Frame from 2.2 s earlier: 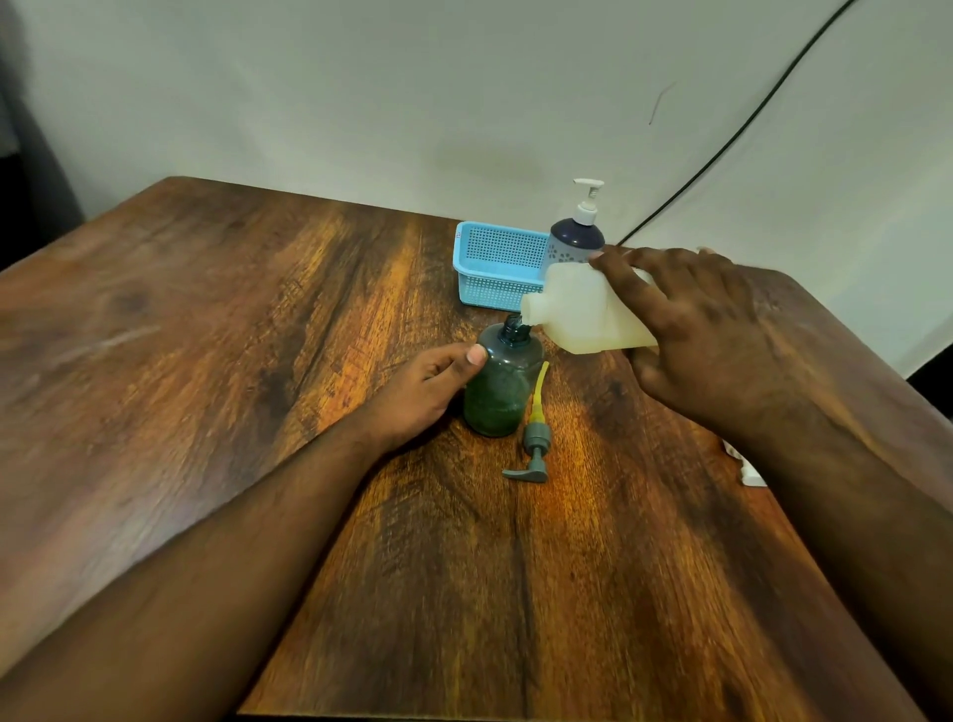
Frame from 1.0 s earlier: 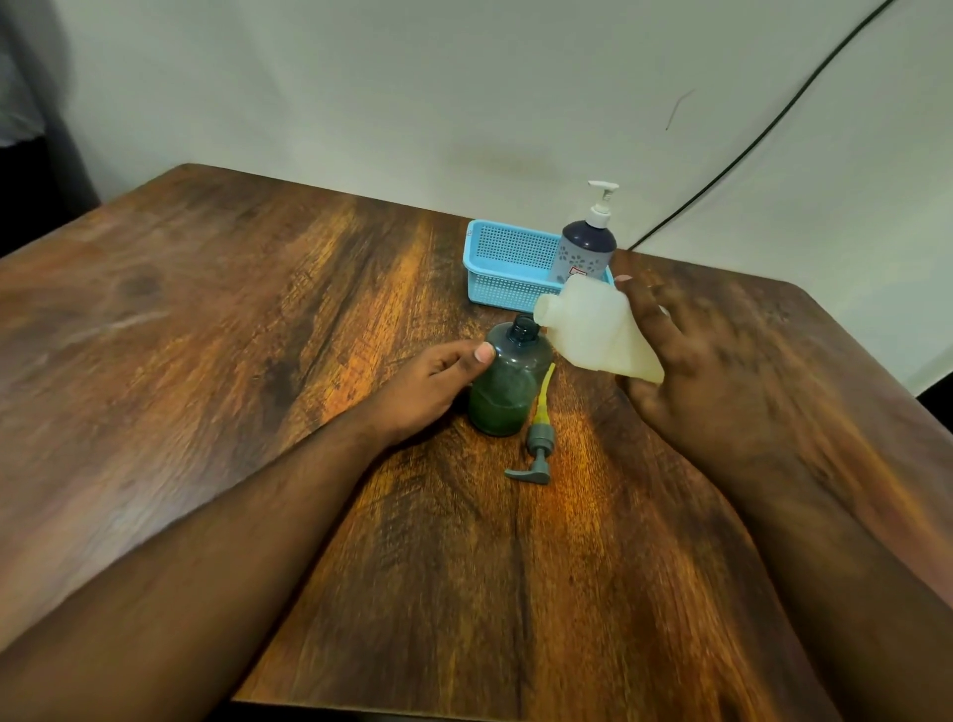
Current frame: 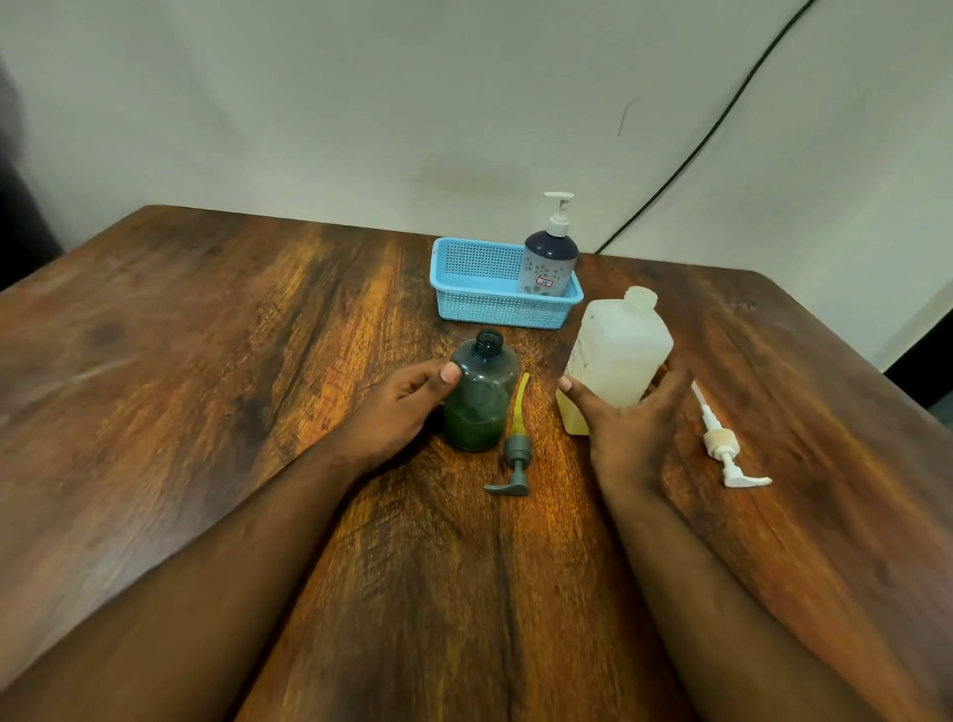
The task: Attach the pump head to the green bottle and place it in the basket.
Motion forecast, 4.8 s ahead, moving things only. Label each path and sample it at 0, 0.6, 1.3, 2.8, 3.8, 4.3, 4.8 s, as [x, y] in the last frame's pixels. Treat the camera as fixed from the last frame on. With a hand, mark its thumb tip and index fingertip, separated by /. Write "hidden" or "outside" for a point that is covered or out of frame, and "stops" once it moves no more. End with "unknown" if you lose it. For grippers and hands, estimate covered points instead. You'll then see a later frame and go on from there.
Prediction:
dark green pump head: [517, 454] [515, 457] [567, 308] [489, 312] stops
left hand: [452, 367]/[483, 380] [460, 363]/[478, 383] [473, 416]/[477, 372] [469, 433]/[473, 379] stops
right hand: [562, 374]/[665, 342] [542, 470]/[513, 427] [564, 330]/[568, 291] [485, 340]/[475, 311] [500, 348]/[498, 299] [490, 351]/[484, 308] [484, 348]/[506, 298]

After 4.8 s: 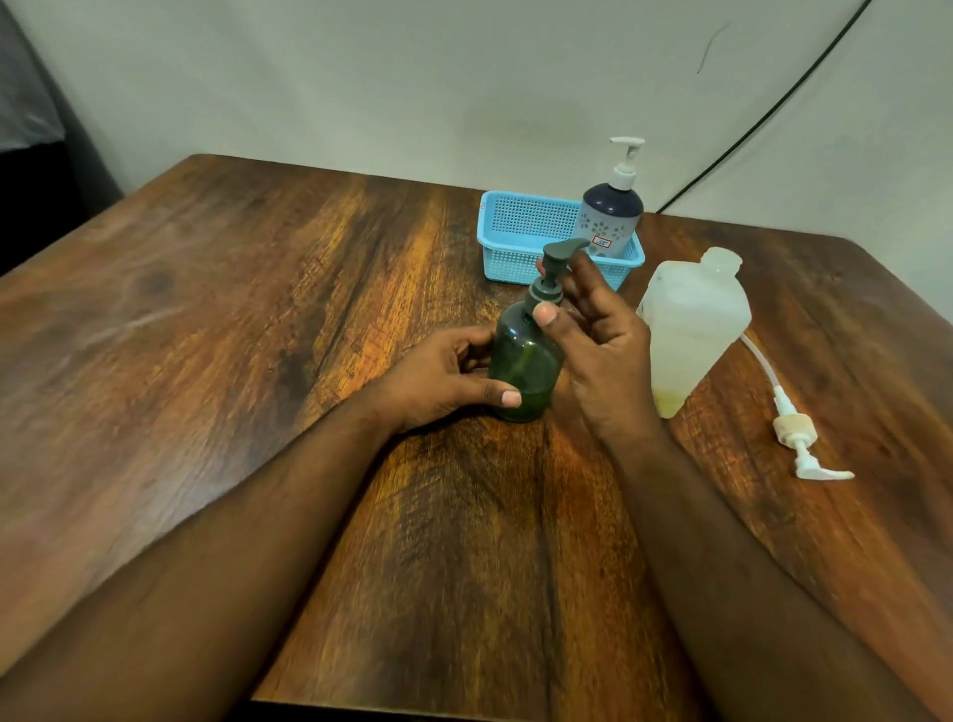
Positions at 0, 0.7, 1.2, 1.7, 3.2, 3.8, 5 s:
green bottle: [526, 362] [525, 363] [523, 362] [522, 360] [522, 363] [532, 165] [528, 215]
dark green pump head: [551, 275] [545, 277] [549, 278] [547, 278] [544, 280] [573, 67] [541, 158]
left hand: [509, 401]/[520, 357] [510, 400]/[517, 353] [509, 399]/[519, 354] [511, 397]/[520, 352] [518, 403]/[524, 348] [485, 353]/[458, 307] [539, 354]/[538, 340]
right hand: [537, 312]/[564, 257] [520, 321]/[550, 261] [539, 305]/[539, 270] [530, 310]/[538, 273] [493, 329]/[527, 277] [511, 105]/[551, 84] [521, 335]/[534, 304]

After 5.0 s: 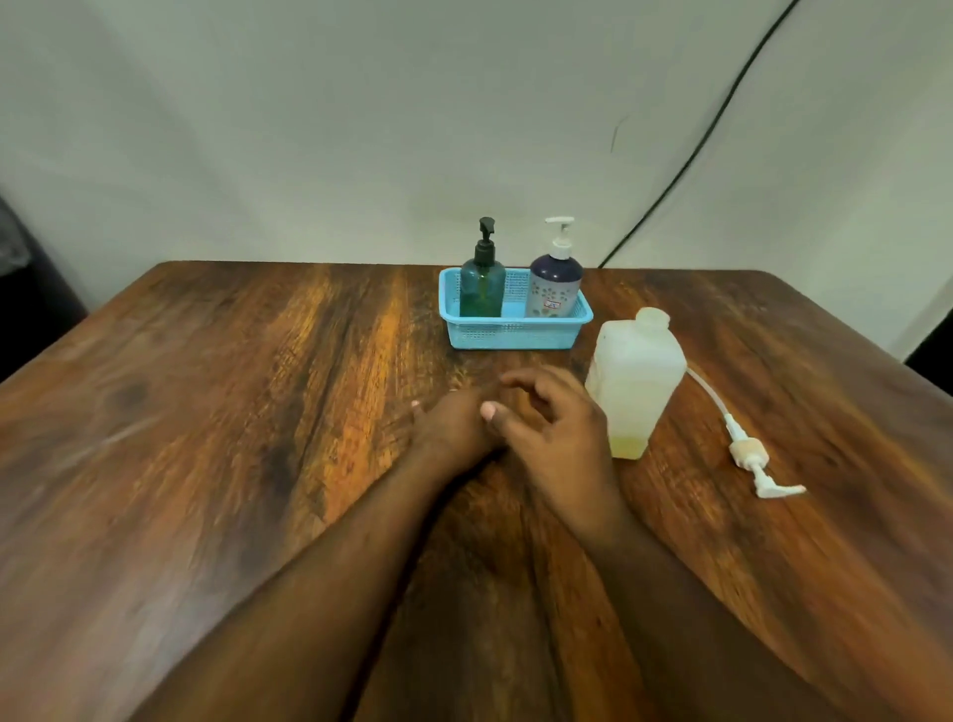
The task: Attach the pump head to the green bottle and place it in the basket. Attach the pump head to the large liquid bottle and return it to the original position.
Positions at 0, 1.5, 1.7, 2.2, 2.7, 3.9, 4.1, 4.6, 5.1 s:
large translucent white bottle: [634, 384] [569, 378] [565, 382] stops
white pump head: [749, 454] [828, 125] [767, 126] [586, 265] [574, 290] [575, 298] stops
left hand: [509, 414]/[507, 400] [554, 406]/[532, 341] [545, 414]/[529, 345] [547, 421]/[528, 344] [549, 418]/[530, 346] [547, 423]/[531, 348] stops
right hand: [489, 404]/[496, 375] [849, 101]/[813, 97] [783, 107]/[754, 103] [585, 264]/[574, 255] [566, 303]/[567, 299] [570, 321]/[562, 292] [566, 324]/[563, 291] [566, 343]/[602, 287] [565, 322]/[574, 285]

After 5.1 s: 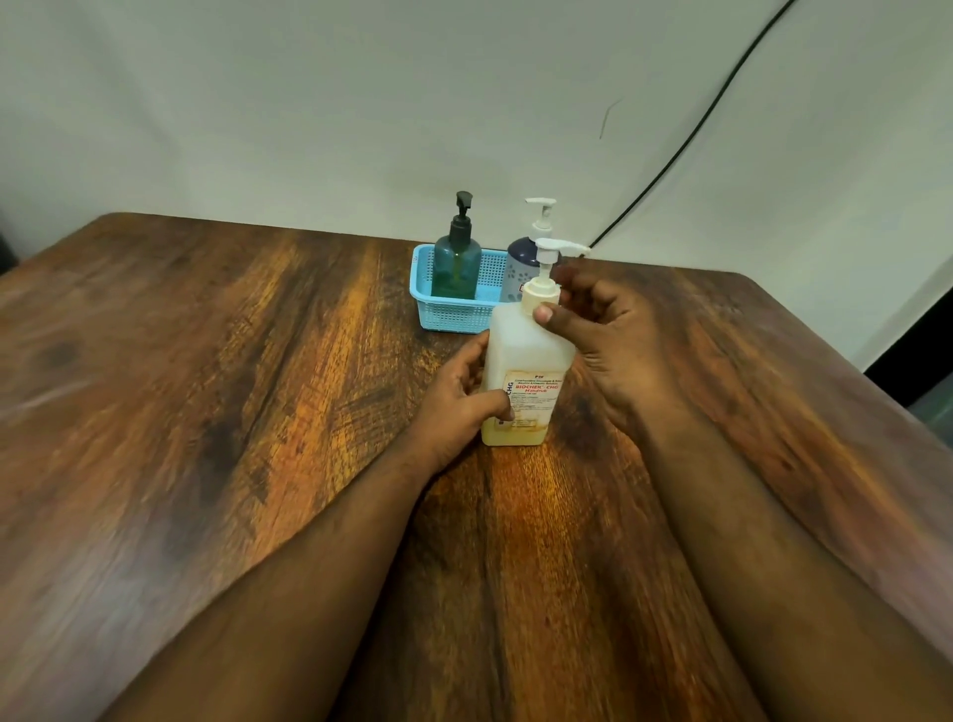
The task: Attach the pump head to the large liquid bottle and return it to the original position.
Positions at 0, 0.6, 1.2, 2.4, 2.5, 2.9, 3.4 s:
large translucent white bottle: [527, 374] [528, 374] [530, 375] [524, 377] [527, 378] [550, 372] [707, 314]
white pump head: [542, 286] [547, 288] [547, 287] [548, 288] [543, 284] [567, 280] [756, 239]
left hand: [510, 415]/[502, 341] [515, 419]/[502, 340] [521, 416]/[510, 334] [535, 416]/[512, 337] [533, 423]/[517, 345] [536, 432]/[526, 355] [643, 399]/[642, 347]
right hand: [538, 309]/[550, 271] [551, 308]/[527, 282] [543, 319]/[527, 287] [525, 305]/[545, 274] [534, 335]/[561, 287] [548, 417]/[548, 360] [689, 336]/[724, 312]

